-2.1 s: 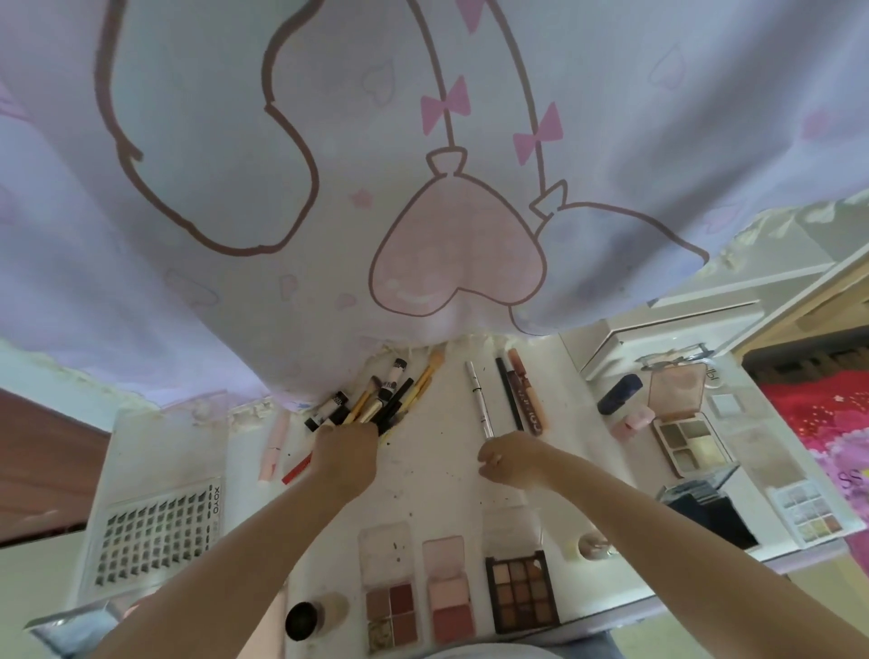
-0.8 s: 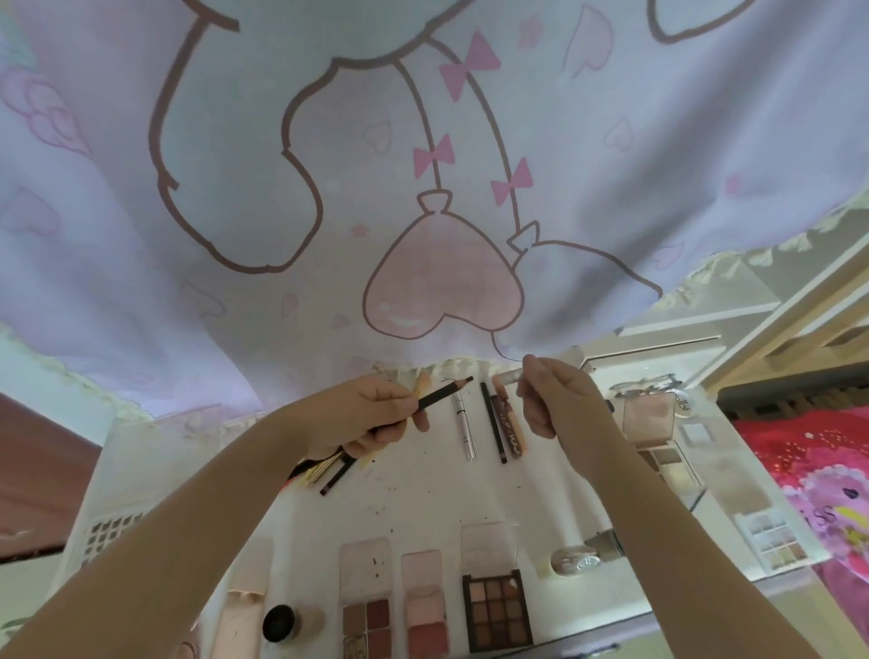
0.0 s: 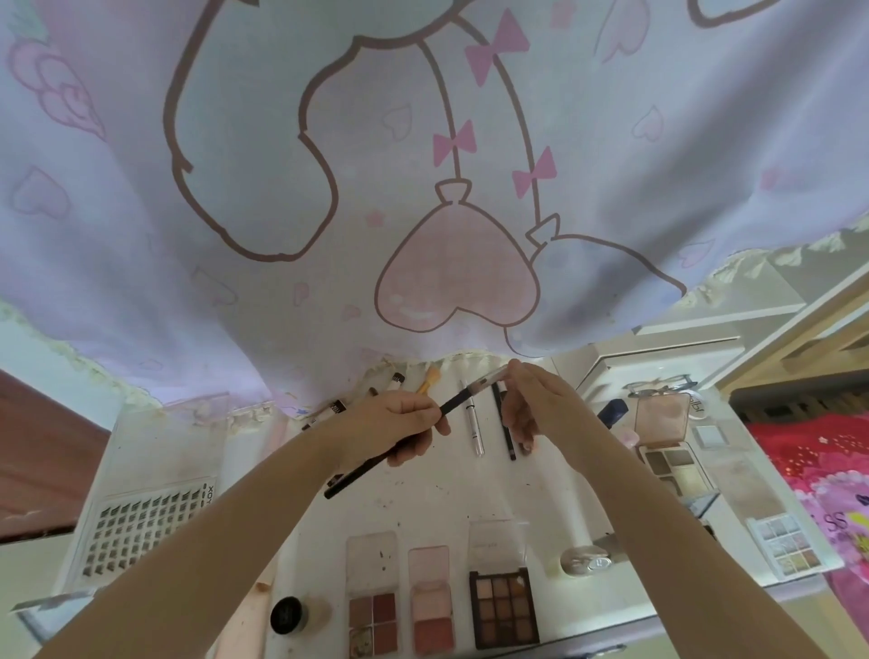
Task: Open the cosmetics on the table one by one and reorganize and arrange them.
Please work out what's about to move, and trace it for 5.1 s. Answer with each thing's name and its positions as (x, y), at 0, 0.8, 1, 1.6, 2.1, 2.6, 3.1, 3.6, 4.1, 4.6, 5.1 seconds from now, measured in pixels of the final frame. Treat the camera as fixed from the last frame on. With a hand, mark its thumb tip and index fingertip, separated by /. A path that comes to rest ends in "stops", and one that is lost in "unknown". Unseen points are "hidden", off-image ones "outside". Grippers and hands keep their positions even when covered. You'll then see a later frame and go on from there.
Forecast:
long black cosmetic pencil: (407, 439) (460, 453) (473, 453) (493, 450) stops
pair of yellow makeup brushes: (429, 379) (429, 379) (429, 379) (431, 379) (471, 407) (471, 440) stops
slim black eyeliner pen: (392, 409) (392, 409) (392, 409) (392, 409) (392, 409) (390, 415) (444, 393) (498, 367) (533, 385) (532, 368) (564, 364)
silver cosmetic pen: (474, 424) (474, 424) (476, 415) (496, 418) stops
left hand: (434, 414)/(446, 440) (460, 424)/(455, 428) (471, 421)/(466, 433) (400, 423)/(396, 414) (471, 432)/(453, 444) (361, 458)/(359, 448) (443, 390)/(444, 396) (483, 363)/(485, 360) (494, 364)/(471, 380) (519, 361)/(476, 370) (463, 361)/(440, 371)
right hand: (504, 364)/(492, 389) (533, 509)/(550, 466) (538, 504)/(549, 463) (533, 510)/(544, 469) (532, 511)/(544, 466) (530, 516)/(542, 466) (531, 435)/(540, 454) (551, 359)/(540, 371) (556, 350)/(539, 378) (565, 348)/(553, 372) (603, 349)/(584, 366)

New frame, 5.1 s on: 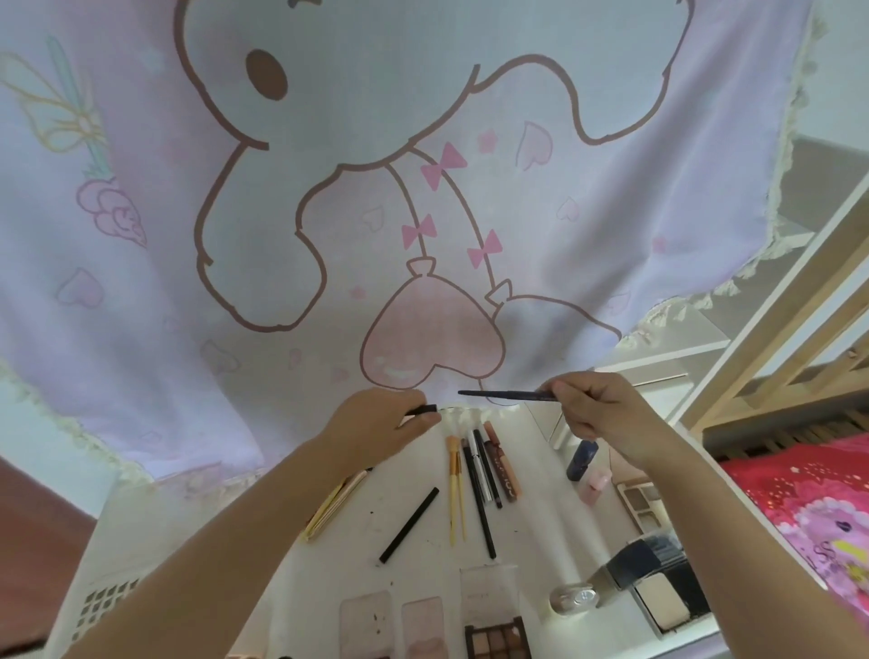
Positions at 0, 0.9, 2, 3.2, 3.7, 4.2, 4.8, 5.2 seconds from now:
slim black eyeliner pen: (513, 395) (457, 463) (472, 504) (467, 499) stops
black eyeliner with white lettering: (409, 526) (409, 526) (409, 526) (447, 418) (485, 405) (462, 431) (471, 492) (477, 507)
left hand: (437, 406)/(419, 418) (449, 458)/(445, 454) (456, 483)/(467, 472) (432, 399)/(437, 406) (405, 352)/(420, 371) (444, 410)/(443, 410) (471, 463)/(460, 448) (483, 467)/(463, 452)
right hand: (553, 385)/(536, 400) (473, 471)/(464, 470) (483, 522)/(487, 529) (474, 438)/(466, 457) (514, 425)/(504, 446) (486, 451)/(484, 468) (479, 518)/(484, 530) (484, 522)/(486, 536)

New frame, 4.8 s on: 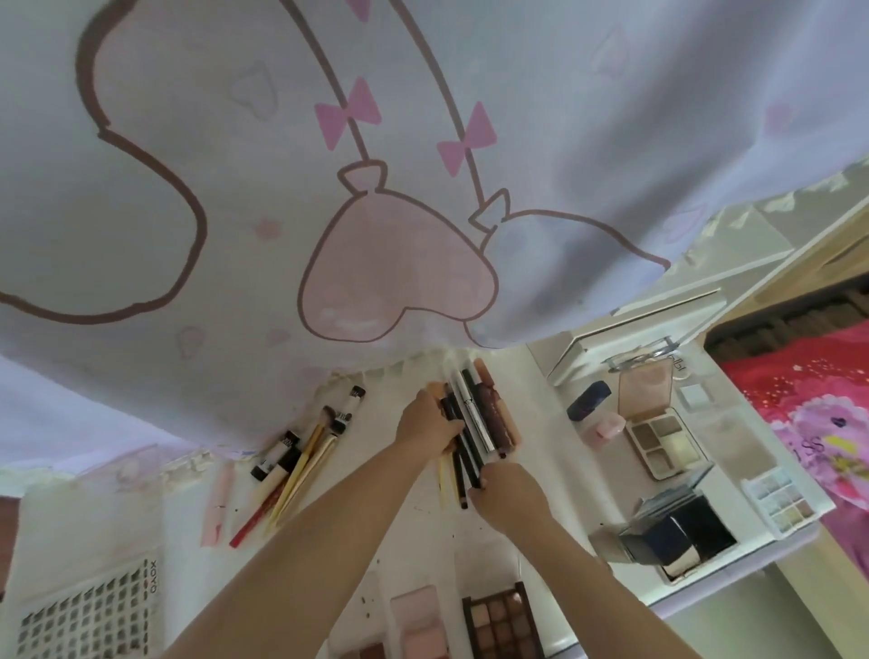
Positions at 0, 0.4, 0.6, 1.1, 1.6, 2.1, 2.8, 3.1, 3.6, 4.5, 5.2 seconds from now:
black eyeliner with white lettering: (462, 446) (469, 455) (464, 440) (473, 467) stops
small pale bottle with black cap: (350, 404) (350, 404) (350, 404) (369, 403) (444, 427) (450, 438) (440, 462) (450, 468) (487, 485) (552, 403) (548, 412)
gold mascara tube: (319, 455) (319, 455) (319, 455) (319, 455) (319, 455) (319, 455) (319, 455) (319, 455) (319, 455) (319, 455) (333, 440)
left hand: (460, 419)/(446, 402) (474, 419)/(450, 400) (433, 411)/(419, 403) (357, 412)/(344, 406) (414, 396)/(394, 449) (414, 386)/(417, 450) (398, 402)/(392, 475) (409, 406)/(402, 471) (461, 403)/(441, 492) (389, 503)/(367, 454) (313, 483)/(309, 467)
right hand: (473, 481)/(478, 488) (478, 481)/(481, 495) (476, 467)/(484, 466) (464, 455)/(468, 471) (450, 384)/(463, 439) (466, 417)/(474, 453) (453, 444)/(442, 454) (452, 484)/(459, 464) (488, 480)/(476, 474) (543, 414)/(546, 408) (486, 445)/(487, 442)

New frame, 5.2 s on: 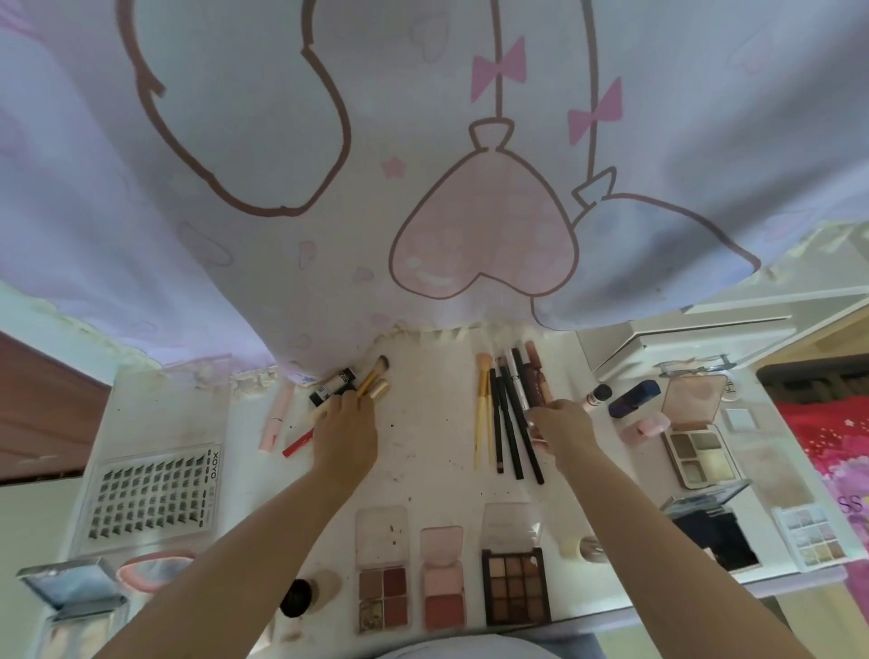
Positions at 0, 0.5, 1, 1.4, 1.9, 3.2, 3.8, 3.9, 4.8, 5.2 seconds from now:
gold mascara tube: (372, 394) (401, 403) (489, 408) (499, 408) (501, 410) (488, 415) (452, 387) (455, 390) (477, 408) (477, 408)
yellow brush with dark bristles: (368, 380) (368, 380) (368, 380) (368, 380) (368, 380) (368, 380) (368, 380) (368, 380) (395, 395) (435, 392)
left hand: (365, 417)/(362, 403) (392, 405)/(385, 383) (486, 407)/(473, 406) (498, 423)/(488, 430) (500, 412)/(479, 430) (475, 417)/(461, 442) (446, 389)/(435, 408) (450, 390)/(438, 410) (367, 404)/(368, 392) (428, 398)/(421, 404)
right hand: (529, 417)/(531, 415) (477, 397)/(478, 406) (512, 371)/(516, 396) (528, 370)/(523, 409) (518, 389)/(531, 413) (502, 397)/(495, 389) (541, 457)/(542, 438) (538, 467)/(539, 440) (518, 467)/(532, 436) (520, 470)/(533, 434)

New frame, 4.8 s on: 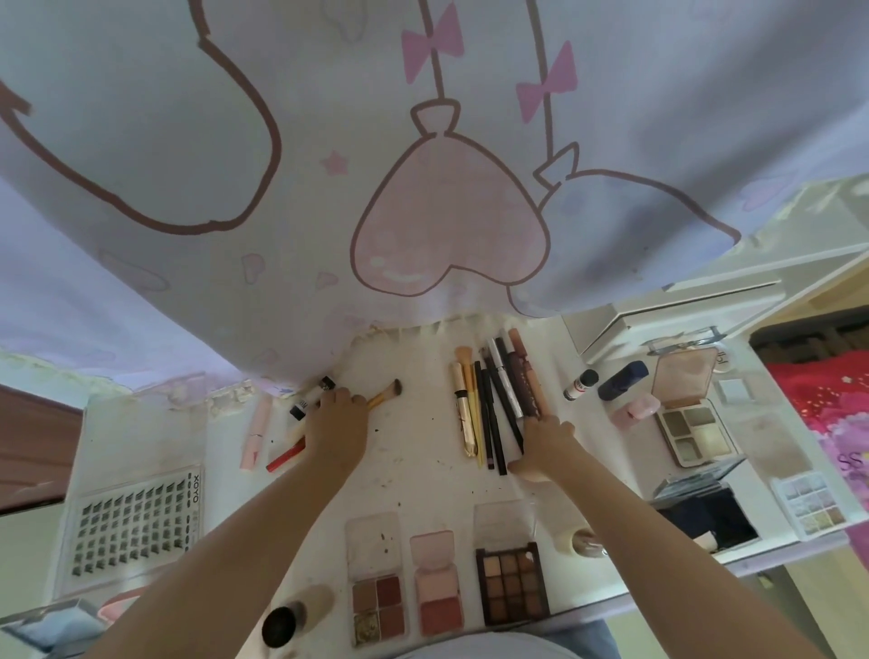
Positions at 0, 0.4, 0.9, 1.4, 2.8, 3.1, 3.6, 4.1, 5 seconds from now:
yellow brush with dark bristles: (375, 401) (418, 393) (455, 465) stops
red eyeliner pen: (288, 455) (288, 455) (288, 455) (357, 451) (431, 466) (423, 441) (425, 429) (431, 422) (434, 434)
pale tube with black ends: (311, 398) (311, 398) (311, 398) (311, 398) (311, 398) (311, 398) (311, 398) (311, 398) (375, 358)
left hand: (348, 411)/(349, 398) (410, 399)/(405, 405) (349, 418)/(349, 398) (375, 390)/(363, 406) (364, 325)/(391, 352) (384, 347)/(401, 377) (414, 374)/(411, 373) (421, 378)/(410, 376) (379, 351)/(377, 321)
right hand: (509, 461)/(522, 427) (511, 464)/(523, 425) (511, 469)/(522, 428) (501, 430)/(512, 428) (459, 442)/(456, 477) (446, 442)/(444, 472) (428, 439)/(434, 453) (434, 439)/(443, 453) (429, 387)/(421, 409)

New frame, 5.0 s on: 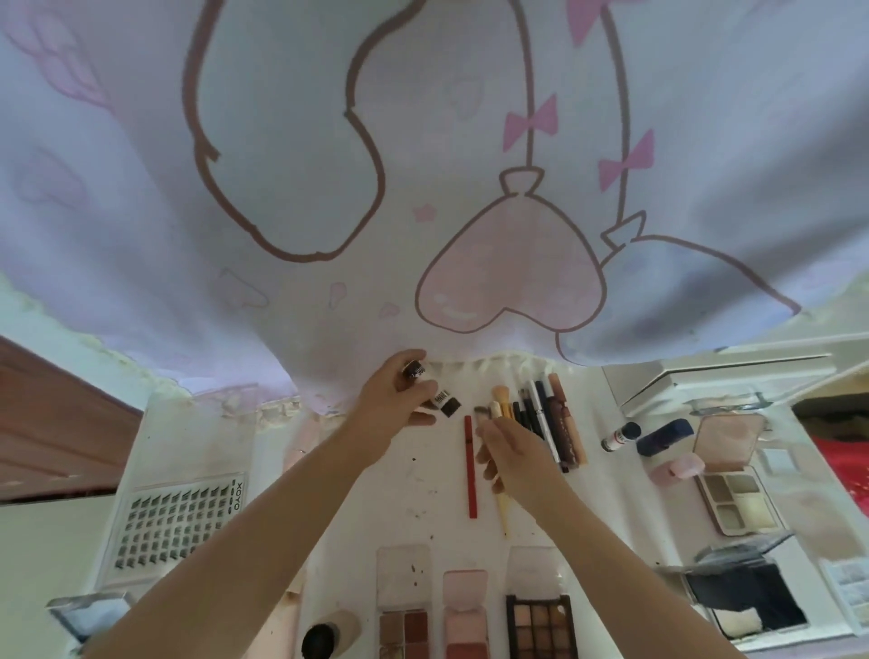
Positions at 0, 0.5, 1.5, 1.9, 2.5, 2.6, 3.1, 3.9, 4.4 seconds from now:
pale tube with black ends: (432, 389) (520, 406) (563, 341) (547, 332) (509, 341) (509, 341) (519, 341) (521, 357) (524, 364)
left hand: (436, 383)/(435, 354) (516, 356)/(495, 387) (524, 332)/(562, 348) (505, 331)/(528, 311) (479, 352)/(505, 321) (477, 350)/(497, 311) (486, 353)/(499, 307) (492, 365)/(499, 318) (495, 374)/(502, 329)
right hand: (480, 422)/(472, 443) (538, 374)/(542, 429) (598, 329)/(594, 319) (596, 330)/(590, 314) (555, 348)/(549, 323) (557, 333)/(547, 294) (561, 309)/(532, 316) (550, 325)/(546, 360) (549, 372)/(547, 347)

